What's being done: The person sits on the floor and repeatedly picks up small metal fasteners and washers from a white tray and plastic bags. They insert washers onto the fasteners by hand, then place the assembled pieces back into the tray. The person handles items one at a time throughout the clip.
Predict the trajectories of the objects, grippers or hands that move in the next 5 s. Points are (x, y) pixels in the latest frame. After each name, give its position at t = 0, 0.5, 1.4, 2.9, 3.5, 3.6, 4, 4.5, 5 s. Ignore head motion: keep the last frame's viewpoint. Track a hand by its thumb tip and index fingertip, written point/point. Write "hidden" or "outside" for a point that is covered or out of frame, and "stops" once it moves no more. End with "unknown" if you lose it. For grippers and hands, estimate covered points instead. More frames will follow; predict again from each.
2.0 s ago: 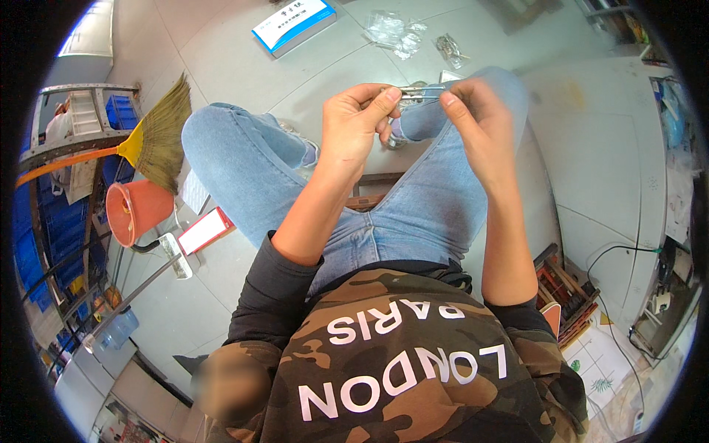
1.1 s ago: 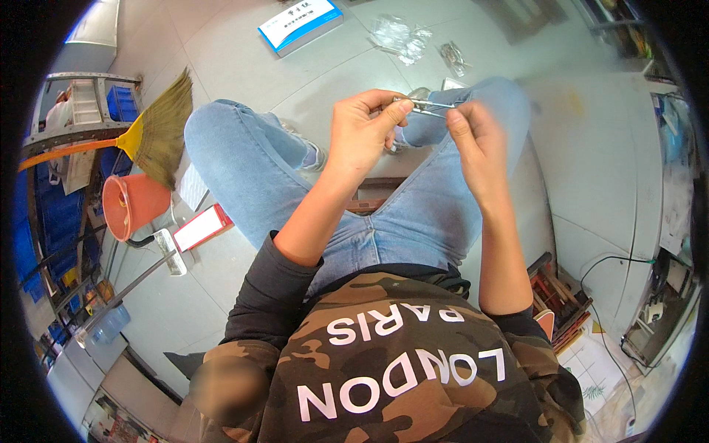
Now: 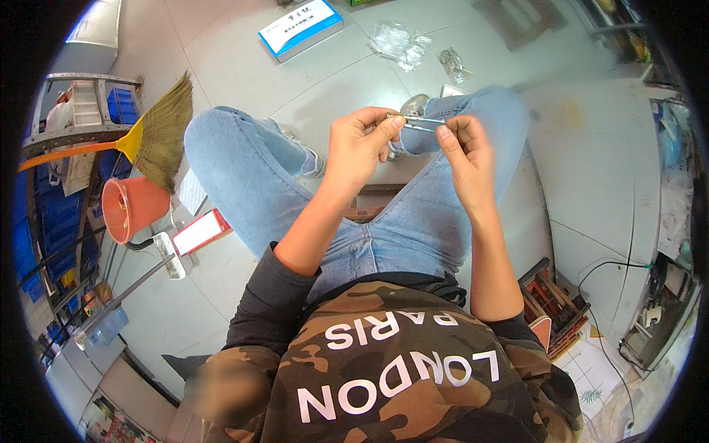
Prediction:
pair of long metal screws: (420, 123) (428, 131) (417, 60) (449, 76) (443, 68) (444, 66) (448, 58) (448, 47) (469, 50)
small clear zip bag: hidden hidden hidden (393, 47) (424, 78) (428, 79) (436, 80) (439, 64) (428, 49)
left hand: (402, 120)/(402, 120) (406, 124)/(406, 124) (407, 53)/(405, 60) (391, 33)/(383, 32) (422, 87)/(413, 91) (424, 79)/(420, 92) (393, 38)/(430, 64) (428, 51)/(429, 60) (411, 38)/(412, 43)
right hand: (450, 121)/(443, 143) (450, 128)/(443, 145) (425, 55)/(427, 73) (452, 76)/(445, 81) (444, 70)/(438, 77) (446, 68)/(443, 74) (452, 63)/(447, 66) (452, 50)/(448, 55) (470, 51)/(463, 49)

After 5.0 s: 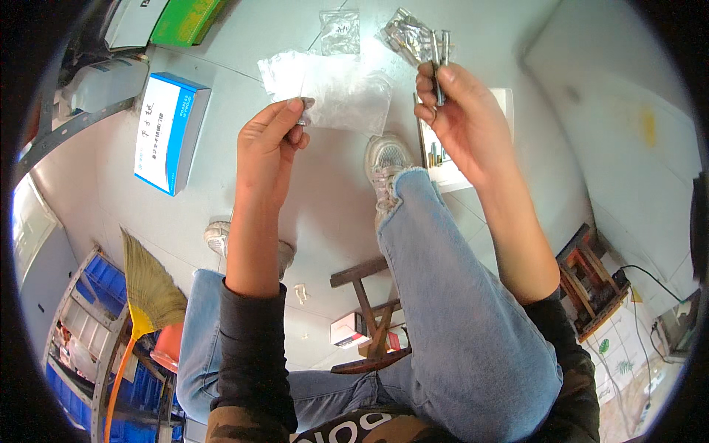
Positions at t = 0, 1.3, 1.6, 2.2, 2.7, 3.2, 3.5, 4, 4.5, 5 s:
pair of long metal screws: (440, 66) (434, 88) (442, 89) (420, 99) (409, 119) (405, 123) (391, 138) (407, 132) (419, 146) (420, 152)
small clear zip bag: (346, 97) (395, 44) (387, 84) (383, 80) (377, 87) (358, 98) (367, 107) (353, 110) (368, 127) (377, 149)
left hand: (297, 102)/(308, 101) (370, 83)/(375, 53) (361, 111)/(360, 105) (376, 109)/(361, 113) (371, 106)/(367, 112) (373, 143)/(375, 136) (361, 140)/(361, 131) (376, 149)/(376, 141) (351, 141)/(346, 138) (362, 150)/(354, 140)
right hand: (445, 71)/(424, 70) (434, 104)/(419, 100) (457, 91)/(421, 91) (425, 117)/(409, 116) (411, 136)/(416, 121) (412, 138)/(401, 143) (398, 149)/(398, 155) (411, 131)/(393, 147) (400, 148)/(399, 144) (398, 150)/(398, 145)

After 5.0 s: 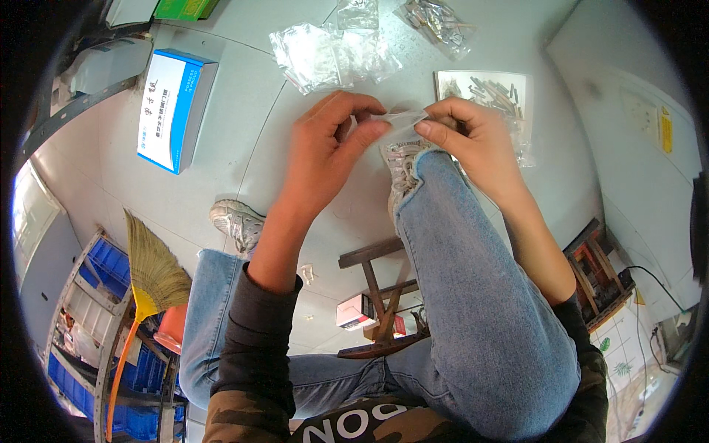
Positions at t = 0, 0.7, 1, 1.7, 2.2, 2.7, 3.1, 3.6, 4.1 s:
pair of long metal screws: (445, 131) (445, 142) (410, 146) (386, 150) hidden hidden hidden hidden hidden
small clear zip bag: (400, 125) (391, 134) (367, 140) (344, 154) (274, 124) (239, 124) stops
small metal washer: hidden hidden hidden hidden hidden (328, 132) (407, 111) (445, 100) (436, 100)
left hand: (384, 125)/(375, 114) (381, 143)/(377, 132) (364, 148)/(362, 139) (336, 161)/(329, 155) (259, 133)/(256, 133) (276, 118)/(325, 94) (328, 73)/(418, 60) (442, 112)/(438, 98) (431, 106)/(428, 101)
right hand: (422, 128)/(421, 122) (410, 143)/(408, 136) (387, 150)/(388, 141) (366, 156)/(369, 149) (413, 113)/(409, 110) (408, 118)/(396, 110) (410, 119)/(412, 107) (457, 96)/(450, 95) (448, 104)/(443, 97)

